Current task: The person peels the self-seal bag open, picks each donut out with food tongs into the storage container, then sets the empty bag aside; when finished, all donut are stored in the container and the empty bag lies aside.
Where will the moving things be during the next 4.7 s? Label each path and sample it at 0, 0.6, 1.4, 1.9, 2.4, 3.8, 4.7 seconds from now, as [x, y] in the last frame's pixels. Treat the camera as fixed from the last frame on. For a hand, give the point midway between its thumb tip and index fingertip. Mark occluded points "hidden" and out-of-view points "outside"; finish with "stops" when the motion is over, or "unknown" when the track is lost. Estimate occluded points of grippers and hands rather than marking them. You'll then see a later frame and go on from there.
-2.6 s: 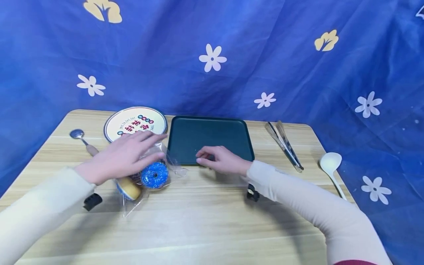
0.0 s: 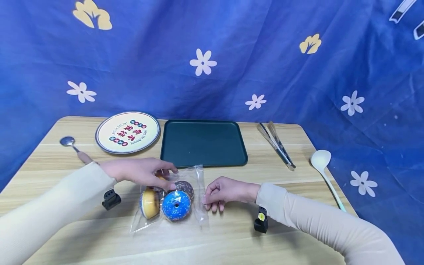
right hand: [193, 205] [189, 167] [186, 168] [193, 170] [194, 167] [197, 177] [196, 184]

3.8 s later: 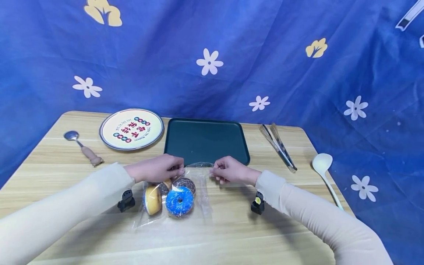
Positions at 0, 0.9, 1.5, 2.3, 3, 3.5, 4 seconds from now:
left hand: [170, 174] [170, 175] [170, 175] [171, 174] [172, 181] stops
right hand: [200, 176] [199, 183] [197, 190] [209, 192] [201, 197] [203, 202] [209, 205]

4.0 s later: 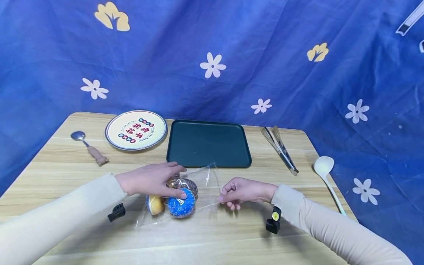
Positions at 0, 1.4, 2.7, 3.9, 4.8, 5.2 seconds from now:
clear self-seal plastic bag: [180, 197] [183, 195] [182, 192] [181, 185] stops
blue frosted donut: [181, 202] [181, 201] [182, 196] [179, 190] stops
golden donut with blue icing: [156, 205] [155, 205] [157, 198] [156, 191] stops
left hand: [175, 184] [174, 180] [164, 175] [161, 170] stops
right hand: [211, 205] [201, 193] [199, 193] [232, 161] [271, 154] [272, 154]

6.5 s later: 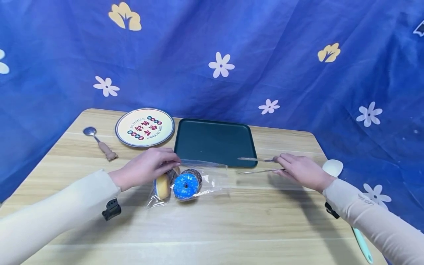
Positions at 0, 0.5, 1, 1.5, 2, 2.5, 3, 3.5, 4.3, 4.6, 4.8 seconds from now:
metal food tongs: [266, 166] [245, 175] [247, 174] [227, 178] [218, 179] [215, 178] [213, 179] [213, 181] [235, 178] [247, 177] [257, 168]
blue frosted donut: [185, 186] [185, 186] [185, 186] [185, 186] [185, 186] [181, 189] [179, 189] [179, 188] [201, 181] [214, 176] [225, 166]
right hand: [264, 168] [244, 175] [246, 176] [228, 177] [217, 177] [217, 176] [215, 178] [217, 180] [237, 181] [249, 181] [259, 173]

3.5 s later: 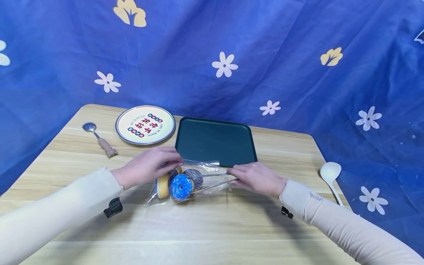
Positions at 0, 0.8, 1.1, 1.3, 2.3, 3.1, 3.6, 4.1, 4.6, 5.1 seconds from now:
metal food tongs: [215, 180] [237, 178] [249, 177] [258, 168] [220, 130] [219, 133] [222, 132] [234, 145] [251, 159] [252, 172]
blue frosted donut: [181, 187] [204, 180] [216, 176] [227, 165] [198, 123] [196, 124] stops
right hand: [218, 180] [238, 181] [250, 181] [260, 174] [217, 139] [214, 142] [218, 141] [231, 148] [248, 162] [249, 174]

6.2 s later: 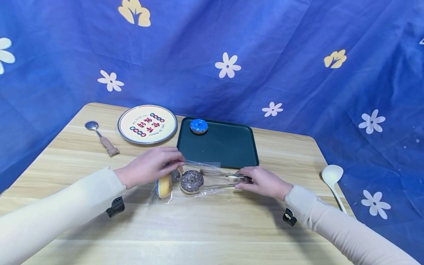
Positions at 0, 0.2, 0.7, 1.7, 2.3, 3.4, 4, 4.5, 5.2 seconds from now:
metal food tongs: [223, 181] [222, 181] [221, 182] [256, 178] [265, 159] [248, 140] [253, 144] [259, 165] [237, 178]
chocolate sprinkle donut: [191, 182] [191, 182] [191, 184] [227, 176] [235, 152] [230, 131] stops
right hand: [225, 183] [223, 183] [222, 180] [258, 180] [265, 165] [246, 149] [250, 151] [256, 169] [236, 179]

